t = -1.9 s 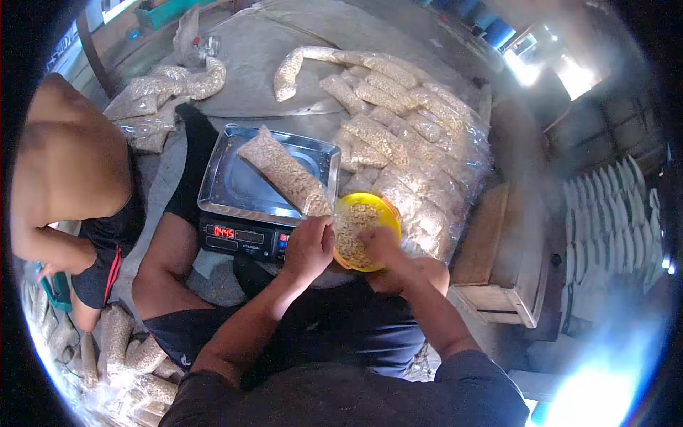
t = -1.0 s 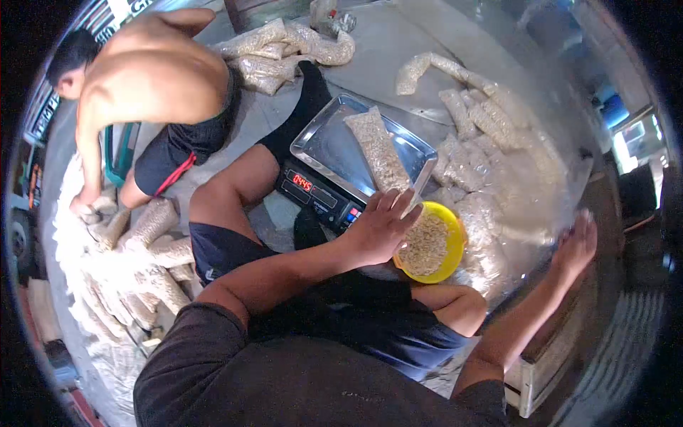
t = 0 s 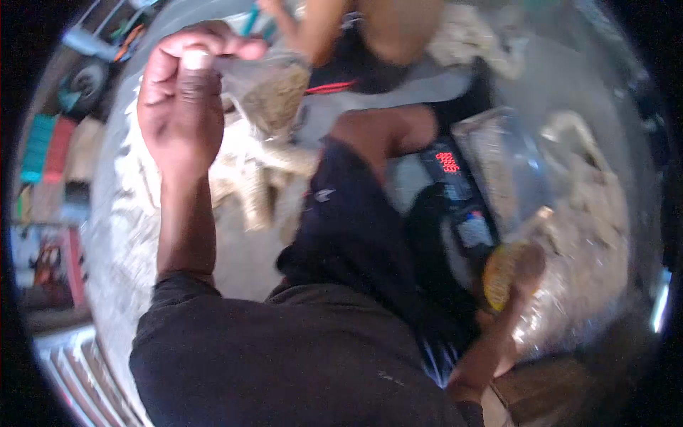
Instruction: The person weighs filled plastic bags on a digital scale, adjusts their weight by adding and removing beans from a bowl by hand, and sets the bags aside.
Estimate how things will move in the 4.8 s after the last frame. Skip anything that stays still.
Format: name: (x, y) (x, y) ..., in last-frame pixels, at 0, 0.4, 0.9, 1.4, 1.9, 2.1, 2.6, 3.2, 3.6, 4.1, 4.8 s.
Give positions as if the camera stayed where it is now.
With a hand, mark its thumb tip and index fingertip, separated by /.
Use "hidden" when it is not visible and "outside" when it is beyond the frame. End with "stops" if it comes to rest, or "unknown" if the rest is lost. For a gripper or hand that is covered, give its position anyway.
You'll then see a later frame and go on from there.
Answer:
clear plastic bag of beans: (272, 96) (249, 127) hidden hidden hidden hidden hidden hidden hidden hidden hidden
left hand: (203, 53)/(223, 48) (186, 141)/(185, 140) (419, 119)/(408, 97) (421, 115)/(408, 96) (461, 172)/(456, 157) (482, 281)/(493, 265) (523, 255)/(522, 247) (524, 260)/(528, 256) (519, 251)/(523, 246) (518, 258)/(523, 255) (515, 245)/(520, 238)
right hand: (532, 249)/(532, 244) (556, 243)/(556, 242) (575, 217)/(581, 228) (591, 233)/(591, 236) (505, 267)/(515, 262) (499, 267)/(508, 259) (530, 271)/(524, 263) (527, 262)/(520, 252) (538, 245)/(531, 239) (533, 262)/(524, 254) (535, 237)/(525, 230)

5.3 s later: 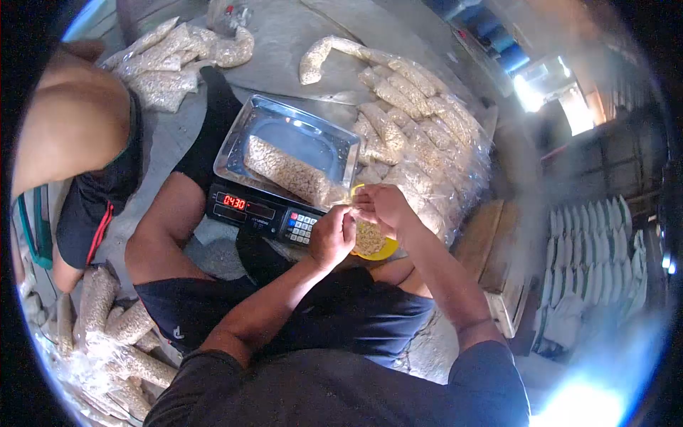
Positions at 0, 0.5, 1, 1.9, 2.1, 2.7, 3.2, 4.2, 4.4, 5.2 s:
left hand: (349, 216)/(347, 208) (367, 232)/(361, 223) (352, 284)/(335, 289) (352, 285)/(338, 284) (365, 274)/(354, 274) (348, 279)/(337, 279) (345, 277)/(332, 272) (379, 275)/(369, 273) (386, 262)/(377, 259) (366, 223)/(366, 213)
right hand: (369, 187)/(357, 192) (372, 224)/(375, 219) (355, 237)/(356, 226) (391, 210)/(382, 208) (394, 204)/(381, 201) (397, 199)/(385, 199) (411, 195)/(407, 190) (373, 230)/(374, 216) (371, 231)/(374, 214) (367, 230)/(367, 216)

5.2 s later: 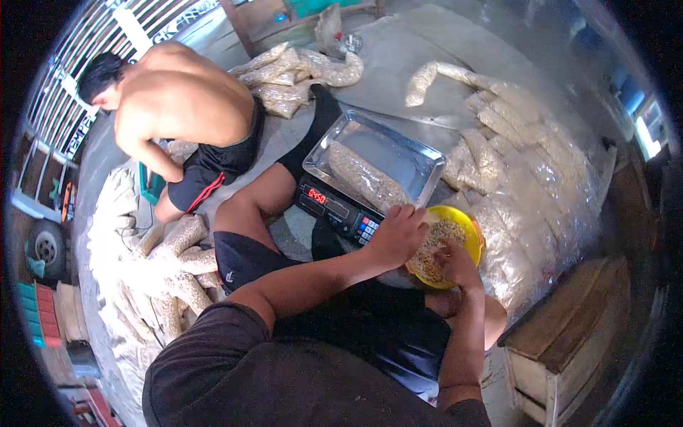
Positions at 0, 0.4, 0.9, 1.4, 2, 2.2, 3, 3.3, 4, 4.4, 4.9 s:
clear plastic bag of beans: (370, 180) (335, 164) (175, 272) hidden hidden hidden hidden hidden hidden hidden hidden
clear plastic bag of beans: hidden hidden hidden hidden hidden hidden (397, 146) (391, 166) stops
left hand: (419, 236)/(422, 227) (289, 163)/(294, 157) (133, 250)/(133, 248) (177, 230)/(160, 217) (263, 190)/(250, 184) (268, 187)/(253, 175) (274, 198)/(261, 172) (280, 209)/(268, 185) (392, 309)/(382, 299) (443, 263)/(442, 251) (421, 232)/(423, 228)
right hand: (436, 253)/(442, 240) (437, 252)/(440, 240) (432, 252)/(438, 236) (438, 257)/(435, 246) (488, 192)/(492, 183) (516, 161)/(514, 166) (461, 173)/(452, 178) (439, 212)/(433, 208) (439, 248)/(449, 227) (436, 243)/(443, 229) (439, 236)/(440, 232)

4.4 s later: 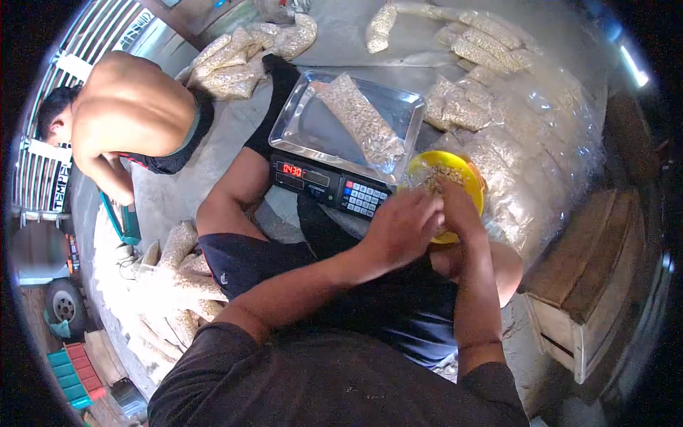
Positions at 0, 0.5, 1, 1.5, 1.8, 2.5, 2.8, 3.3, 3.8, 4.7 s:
left hand: (441, 221)/(437, 207) (410, 187)/(411, 183) (414, 181)/(414, 177) (391, 172)/(390, 167) (385, 170)/(386, 167) (395, 286)/(382, 286) (402, 277)/(376, 281) (386, 392)/(412, 388) (388, 334)/(397, 301) (404, 272)/(392, 267)
right hand: (431, 194)/(437, 177) (434, 186)/(434, 181) (438, 182)/(430, 175) (406, 135)/(391, 142) (416, 153)/(420, 147) (431, 196)/(434, 184) (426, 202)/(434, 193) (429, 199)/(437, 186) (440, 188)/(449, 171) (444, 181)/(439, 181)

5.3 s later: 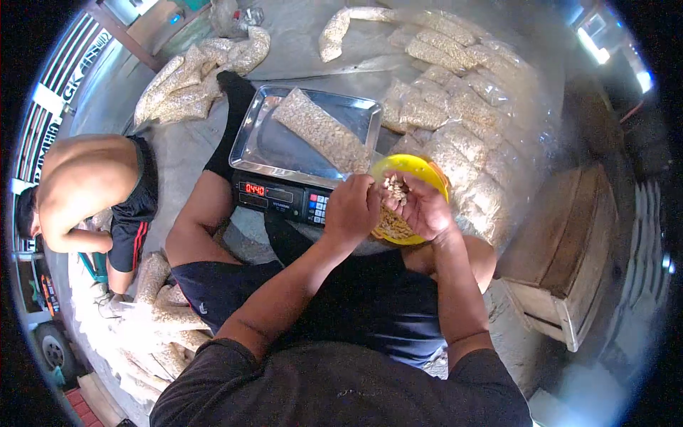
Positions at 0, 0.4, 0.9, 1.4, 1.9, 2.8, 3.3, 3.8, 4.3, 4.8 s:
left hand: (374, 188)/(369, 182) (369, 192)/(366, 186) (353, 183)/(352, 176) (364, 201)/(361, 193) (367, 272)/(360, 286) (366, 276)/(365, 284) (368, 276)/(364, 286) (367, 272)/(366, 283) (367, 275)/(364, 283) (375, 258)/(372, 246)
right hand: (410, 172)/(392, 173) (398, 167)/(385, 166) (381, 144)/(364, 158) (403, 185)/(414, 180) (394, 192)/(400, 175) (389, 195)/(394, 188) (393, 185)/(400, 182) (387, 200)/(394, 191) (410, 165)/(414, 166) (402, 190)/(408, 177)

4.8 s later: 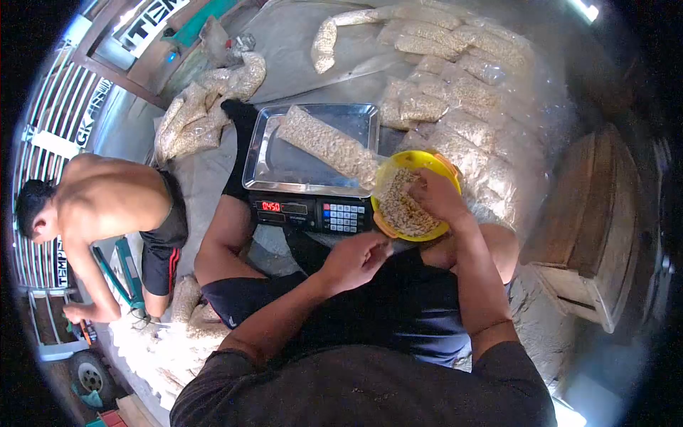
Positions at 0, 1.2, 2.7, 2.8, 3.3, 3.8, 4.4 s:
clear plastic bag of beans: (329, 145) (164, 257) hidden hidden hidden hidden hidden
left hand: (387, 258)/(383, 247) (91, 288)/(89, 281) (456, 358)/(495, 328) (420, 322)/(452, 278) (215, 198)/(209, 196) (228, 178)/(224, 183) (230, 195)/(215, 191)
right hand: (409, 187)/(415, 173) (410, 203)/(413, 188) (409, 183)/(413, 171) (403, 187)/(407, 174) (514, 62)/(493, 65) (534, 56)/(534, 63) outside/(389, 10)

